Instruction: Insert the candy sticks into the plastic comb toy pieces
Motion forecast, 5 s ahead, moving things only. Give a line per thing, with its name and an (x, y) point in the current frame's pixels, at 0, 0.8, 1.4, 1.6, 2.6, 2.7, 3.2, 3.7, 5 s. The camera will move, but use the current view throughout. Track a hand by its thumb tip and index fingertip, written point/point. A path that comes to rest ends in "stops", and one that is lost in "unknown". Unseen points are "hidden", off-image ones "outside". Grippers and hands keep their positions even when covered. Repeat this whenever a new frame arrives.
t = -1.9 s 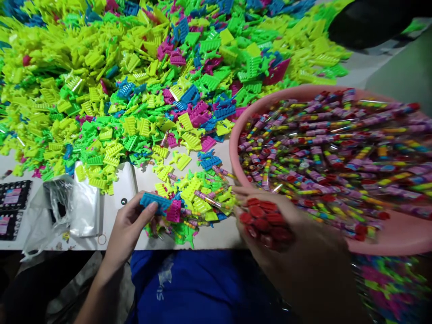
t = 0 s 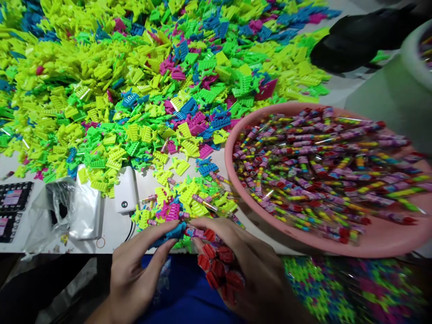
bunch of red-capped candy sticks: (221, 268) (238, 259) (233, 265) (239, 271) (235, 276) (237, 276) (239, 274) (231, 292) (207, 265)
blue plastic comb toy: (171, 234) (173, 237) (166, 247) (167, 248) (163, 247) (163, 250) (164, 253) (163, 245) (157, 231)
left hand: (171, 241)/(178, 225) (160, 265)/(168, 261) (170, 248)/(163, 236) (172, 249)/(164, 240) (166, 254)/(150, 240) (167, 258)/(152, 244) (165, 259)/(150, 248) (161, 255)/(148, 256) (162, 234)/(157, 224)
right hand: (205, 254)/(190, 222) (191, 240)/(198, 247) (184, 249)/(191, 253) (186, 250)/(193, 255) (184, 250)/(192, 252) (183, 253)/(191, 253) (180, 261)/(191, 257) (192, 260)/(188, 261) (185, 253)/(179, 239)

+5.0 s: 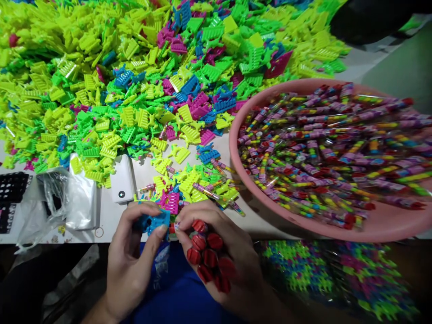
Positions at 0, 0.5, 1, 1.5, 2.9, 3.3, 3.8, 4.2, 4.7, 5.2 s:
bunch of red-capped candy sticks: (209, 256) (223, 237) (229, 264) (210, 254) (207, 227) (196, 229) (237, 242) (235, 235) (254, 222) (233, 222)
blue plastic comb toy: (155, 222) (157, 230) (162, 236) (155, 226) (181, 183) stops
yellow plastic comb toy: (180, 154) (180, 154) (180, 154) (180, 154) (180, 154) (180, 154) (180, 154) (180, 154) (184, 150) (169, 213)
left hand: (161, 225)/(156, 215) (157, 232)/(144, 218) (164, 238)/(157, 226) (158, 231)/(160, 215) (158, 159)/(164, 149) (160, 162)/(167, 158) (141, 148)/(144, 145) (159, 174)/(159, 171) (189, 153)/(185, 149) (173, 214)/(171, 197)
right hand: (185, 243)/(180, 232) (175, 235)/(184, 230) (184, 253)/(185, 241) (182, 238)/(179, 231) (208, 215)/(194, 201) (205, 227)/(183, 205) (210, 215)/(212, 209) (206, 215)/(210, 191) (215, 211)/(217, 212) (191, 207)/(190, 212)

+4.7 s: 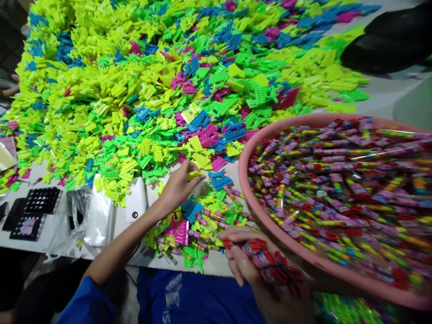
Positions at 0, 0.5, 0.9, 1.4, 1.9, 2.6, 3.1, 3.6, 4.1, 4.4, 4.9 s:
bunch of red-capped candy sticks: (269, 263) (240, 259) (240, 287) (224, 307) (233, 296) (245, 282) (230, 255) (251, 284) (247, 268) (243, 265) (231, 264)
yellow plastic comb toy: (196, 176) (177, 242) (171, 249) (169, 259) (173, 276) (182, 251) (184, 226) stops
left hand: (201, 179)/(197, 176) (181, 242)/(180, 224) (179, 249)/(181, 232) (178, 263)/(182, 244) (166, 290)/(184, 284) (159, 252)/(170, 250) (148, 182)/(155, 175) (180, 215)/(184, 206) (148, 180)/(156, 176) (168, 202)/(174, 196) (180, 175)/(173, 164)
right hand: (225, 244)/(228, 245) (199, 237)/(198, 242) (206, 257)/(197, 252) (214, 279)/(192, 269) unknown

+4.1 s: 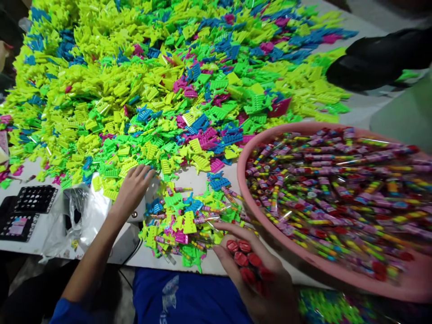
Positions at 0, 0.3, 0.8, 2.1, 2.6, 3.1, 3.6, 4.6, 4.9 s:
bunch of red-capped candy sticks: (247, 263) (244, 260) (232, 260) (241, 259) (247, 269) (248, 262) (230, 258) (229, 262) (238, 269)
green plastic comb toy: hidden hidden hidden (176, 240) (177, 252) (183, 255) (175, 241) (170, 205) (170, 205)
yellow plastic comb toy: hidden hidden hidden (149, 235) (149, 239) (154, 238) (149, 235) (171, 243) (173, 245)
left hand: (148, 179)/(156, 176) (168, 201)/(175, 195) (180, 175)/(173, 164) (172, 237)/(164, 223) (176, 247)/(168, 235) (182, 254)/(174, 237) (168, 234)/(162, 223) (177, 246)/(171, 224) (177, 246)/(171, 228)
right hand: (214, 240)/(210, 229) (211, 239)/(206, 227) (200, 243)/(196, 230) (199, 243)/(199, 245) (198, 251)/(197, 251) (196, 258)/(202, 258) (197, 242)/(197, 244) (188, 254)/(190, 254) (190, 253)/(191, 257)

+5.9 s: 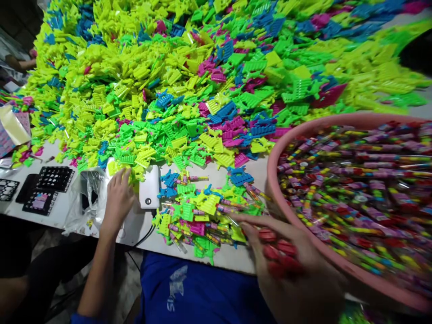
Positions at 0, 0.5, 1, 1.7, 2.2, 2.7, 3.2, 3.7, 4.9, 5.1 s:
bunch of red-capped candy sticks: (279, 253) (248, 252) (250, 246) (273, 272) (247, 284) (254, 275) (247, 259) (241, 280) (260, 237) (266, 255)
yellow plastic comb toy: hidden (129, 167) (181, 221) (193, 230) (185, 231) (180, 233) (188, 224) (184, 228) (211, 208) (211, 208)
yellow plastic comb toy: (116, 168) (116, 168) (172, 251) (189, 255) (181, 249) (183, 259) (162, 236) (154, 239) hidden hidden
left hand: (132, 184)/(133, 169) (137, 174)/(141, 163) (181, 218)/(179, 205) (192, 226)/(192, 216) (186, 236)/(191, 222) (181, 228)/(176, 220) (181, 227)/(171, 200) (175, 235)/(181, 233) unknown
right hand: (245, 226)/(241, 219) (211, 232)/(216, 223) (207, 234)/(201, 226) (225, 244)/(218, 239) (226, 251)/(211, 236) (213, 243)/(208, 238) (219, 234)/(208, 230) (227, 249)/(204, 236) (246, 220)/(234, 211) (221, 228)/(219, 226)

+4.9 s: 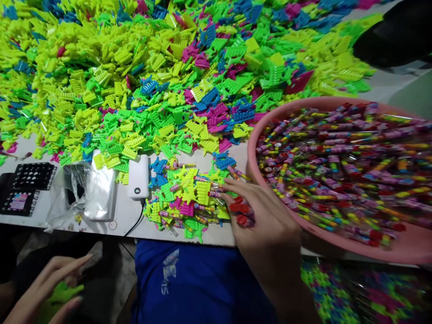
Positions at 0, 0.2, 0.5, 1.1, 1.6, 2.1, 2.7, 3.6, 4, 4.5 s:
bunch of red-capped candy sticks: (241, 212) (246, 225) (209, 234) (211, 222) (229, 221) (226, 236) (231, 243) (231, 245) (224, 230) (217, 209)
yellow plastic comb toy: hidden hidden (167, 221) (169, 223) (184, 222) (180, 221) (185, 227) (182, 229) (176, 224) (186, 186)
right hand: (229, 198)/(219, 191) (207, 207)/(205, 206) (182, 232)/(179, 227) (176, 222)/(189, 224) (196, 214)/(197, 218) (202, 236)/(189, 236) (193, 241)/(199, 255) (195, 242)/(194, 250) (193, 224)/(194, 236) (209, 204)/(200, 190)

